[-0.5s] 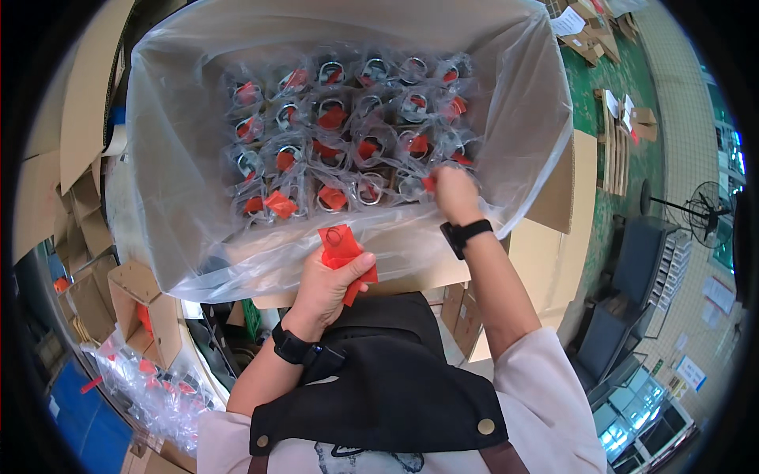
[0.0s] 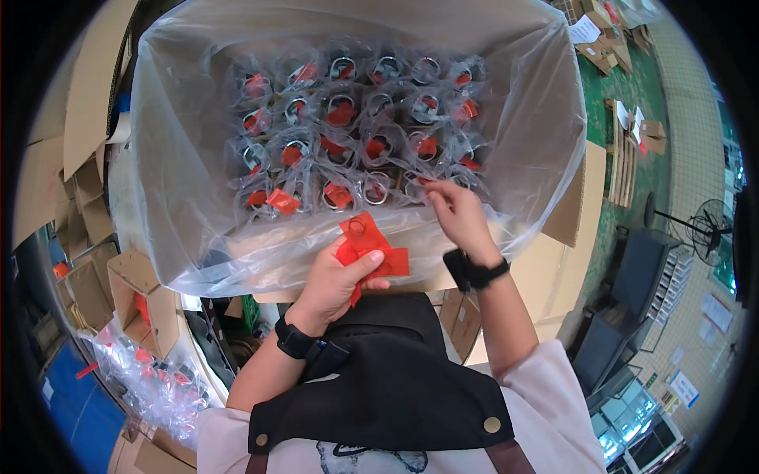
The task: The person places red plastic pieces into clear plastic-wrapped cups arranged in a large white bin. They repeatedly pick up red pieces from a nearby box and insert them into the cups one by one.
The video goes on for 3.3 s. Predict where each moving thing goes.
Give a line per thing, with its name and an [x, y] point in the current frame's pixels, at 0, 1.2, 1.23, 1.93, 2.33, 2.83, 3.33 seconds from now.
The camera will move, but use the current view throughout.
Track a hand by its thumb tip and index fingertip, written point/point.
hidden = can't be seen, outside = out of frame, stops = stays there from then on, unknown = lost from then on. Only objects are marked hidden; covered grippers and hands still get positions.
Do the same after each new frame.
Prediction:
bunch of red plastic packets: [368, 248] [123, 346] [119, 335] hidden hidden hidden hidden
small red plastic packet: [282, 201] [282, 201] [282, 201] [282, 201] [311, 201] [281, 199] hidden
left hand: [380, 251]/[376, 235] [132, 331]/[133, 322] [133, 324]/[130, 316] [277, 190]/[277, 186] [272, 211]/[268, 213] [256, 241]/[238, 225] [264, 206]/[265, 200]
right hand: [429, 199]/[423, 188] [462, 167]/[459, 160] [459, 169]/[457, 161] [310, 201]/[318, 194] [314, 207]/[321, 210] [283, 187]/[286, 186] [270, 188]/[275, 187]

